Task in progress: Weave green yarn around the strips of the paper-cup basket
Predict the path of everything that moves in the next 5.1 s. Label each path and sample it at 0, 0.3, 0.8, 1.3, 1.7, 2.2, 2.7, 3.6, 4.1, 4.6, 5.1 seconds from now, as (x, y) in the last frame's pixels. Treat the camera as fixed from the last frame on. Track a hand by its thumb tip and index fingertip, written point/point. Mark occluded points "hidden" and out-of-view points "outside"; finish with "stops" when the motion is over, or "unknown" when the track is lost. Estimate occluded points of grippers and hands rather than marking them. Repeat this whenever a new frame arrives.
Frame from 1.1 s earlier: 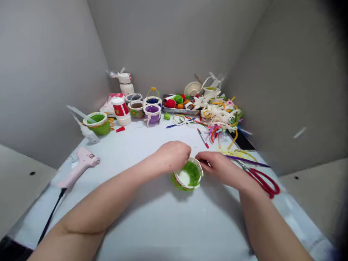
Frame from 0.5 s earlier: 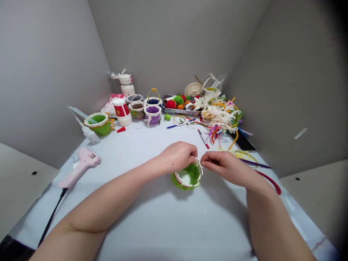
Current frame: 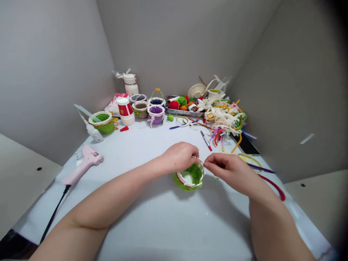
thin pale yarn strand: (202, 162) (197, 160) (207, 168) (208, 172) (207, 169) (205, 166) (203, 162) (206, 169) (207, 169) (204, 167) (206, 166)
right hand: (204, 164)/(206, 171) (199, 161)/(202, 168) (213, 171)/(212, 175) (210, 173)/(212, 180) (206, 168)/(208, 174) (200, 165)/(202, 171) (210, 164)/(208, 169) (215, 174)/(212, 178) (214, 173)/(212, 178) (217, 174)/(206, 172) (218, 173)/(210, 170)

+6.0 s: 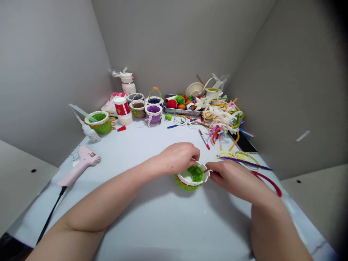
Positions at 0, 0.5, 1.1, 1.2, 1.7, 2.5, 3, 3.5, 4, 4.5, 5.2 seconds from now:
paper-cup basket woven with green yarn: (191, 177) (190, 175) (187, 171) (187, 171) (189, 173) (189, 172) (190, 172) (190, 174) stops
thin pale yarn strand: (208, 170) (204, 166) (195, 155) (194, 156) (196, 156) (198, 155) (203, 160) (202, 161) (202, 161) (201, 161) (197, 156)
left hand: (194, 162)/(195, 163) (192, 161)/(191, 163) (191, 157)/(196, 155) (189, 156)/(192, 159) (193, 161)/(197, 160) (194, 156)/(195, 156) (193, 156)/(194, 157) (183, 158)/(184, 162) (187, 159)/(190, 161) (195, 158)/(195, 160) (194, 157)/(195, 159)
right hand: (213, 173)/(217, 181) (212, 172)/(214, 179) (199, 163)/(199, 169) (199, 162)/(200, 168) (198, 162)/(197, 167) (204, 156)/(202, 160) (212, 163)/(208, 167) (201, 164)/(199, 169) (201, 163)/(197, 166) (206, 162)/(202, 166) (200, 158)/(199, 162)

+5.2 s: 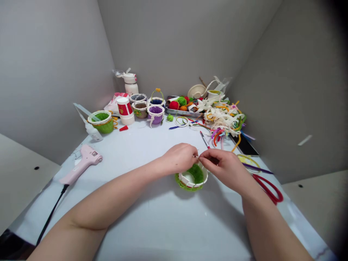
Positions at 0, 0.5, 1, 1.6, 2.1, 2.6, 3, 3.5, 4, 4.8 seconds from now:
paper-cup basket woven with green yarn: (191, 177) (192, 177) (189, 168) (187, 168) (187, 170) (188, 171) (189, 172) (190, 171) (192, 174) (192, 176)
thin pale yarn strand: (198, 157) (205, 165) hidden hidden (202, 160) (199, 156) (202, 160) hidden hidden (205, 164)
left hand: (196, 159)/(196, 161) (198, 160)/(197, 161) (189, 153)/(187, 155) (193, 155)/(192, 158) (197, 156)/(192, 158) (195, 156)/(192, 158) (197, 157)/(193, 159) (196, 157)/(191, 159) (193, 159)/(194, 159) (199, 160)/(197, 162)
right hand: (202, 159)/(201, 163) (212, 167)/(210, 170) (203, 162)/(199, 164) (201, 160)/(196, 163) (207, 160)/(204, 165) (203, 157)/(200, 161) (210, 163)/(206, 165) (207, 167)/(205, 172) (204, 165)/(202, 169) (210, 166)/(207, 170)

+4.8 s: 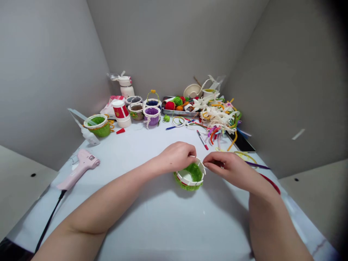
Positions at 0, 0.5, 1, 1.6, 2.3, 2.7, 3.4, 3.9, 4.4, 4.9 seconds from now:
paper-cup basket woven with green yarn: (189, 175) (189, 176) (190, 175) (190, 174) (190, 175) (193, 176) (190, 161) (187, 161) (187, 155) (190, 158)
left hand: (196, 159)/(194, 161) (194, 158)/(194, 160) (196, 159)/(194, 161) (194, 158)/(192, 161) (196, 162)/(197, 163) (189, 177)/(193, 167) (185, 171)/(189, 166) (179, 162)/(177, 167) (181, 152)/(181, 156) (182, 157)/(183, 161)
right hand: (206, 164)/(204, 169) (201, 161)/(200, 165) (210, 167)/(209, 172) (207, 171)/(212, 178) (207, 170)/(212, 176) (206, 167)/(209, 172) (201, 159)/(199, 163) (199, 160)/(197, 163) (201, 158)/(201, 160) (201, 162)/(197, 163)

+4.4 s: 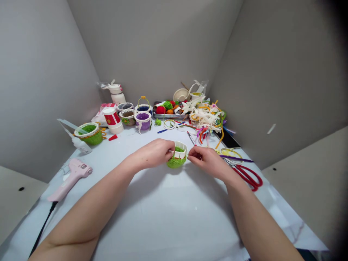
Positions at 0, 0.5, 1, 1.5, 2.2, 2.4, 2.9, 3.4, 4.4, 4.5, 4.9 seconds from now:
paper-cup basket woven with green yarn: (176, 155) (180, 158) (180, 158) (180, 157) (180, 158) (180, 159) (179, 159) (181, 155) (180, 156) (181, 156) (185, 155)
thin pale yarn strand: (188, 158) hidden hidden hidden hidden hidden hidden hidden (195, 166) (195, 166) hidden
left hand: (170, 153)/(171, 156) (172, 158)/(173, 162) (176, 163)/(176, 166) (175, 162)/(176, 163) (172, 163)/(173, 165) (172, 163)/(172, 165) (170, 163)/(172, 165) (171, 159)/(174, 162) (177, 145)/(174, 143) (178, 146)/(174, 144) (190, 162)/(185, 158)
right hand: (190, 157)/(191, 159) (189, 161)/(186, 162) (188, 164)/(185, 165) (186, 164)/(183, 166) (180, 164)/(179, 165) (180, 164)/(178, 166) (178, 165)/(177, 166) (185, 162)/(184, 165) (197, 151)/(192, 148) (195, 155)/(191, 151) (195, 159)/(188, 153)

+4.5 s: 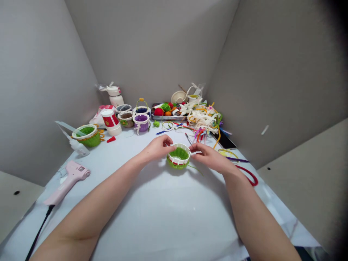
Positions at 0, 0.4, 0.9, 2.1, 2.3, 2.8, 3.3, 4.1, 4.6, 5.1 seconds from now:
paper-cup basket woven with green yarn: (178, 157) (182, 156) (177, 155) (177, 156) (176, 158) (175, 164) (174, 167) (171, 166) (170, 166) (171, 168)
thin pale yarn strand: (194, 167) hidden hidden hidden hidden hidden hidden (184, 159) (186, 145) (186, 145)
left hand: (176, 147)/(172, 145) (188, 163)/(183, 159) (174, 157)/(173, 160) (177, 164)/(176, 168) (179, 154)/(180, 153) (170, 154)/(174, 150) (172, 156)/(173, 157) (170, 152)/(168, 156) (168, 153)/(166, 156) (169, 155)/(168, 158)
right hand: (192, 156)/(188, 152) (192, 160)/(186, 154) (187, 162)/(185, 163) (188, 159)/(184, 157) (187, 157)/(183, 158) (184, 156)/(182, 159) (182, 157)/(180, 160) (185, 158)/(185, 160) (200, 143)/(198, 134) (200, 141)/(200, 133)

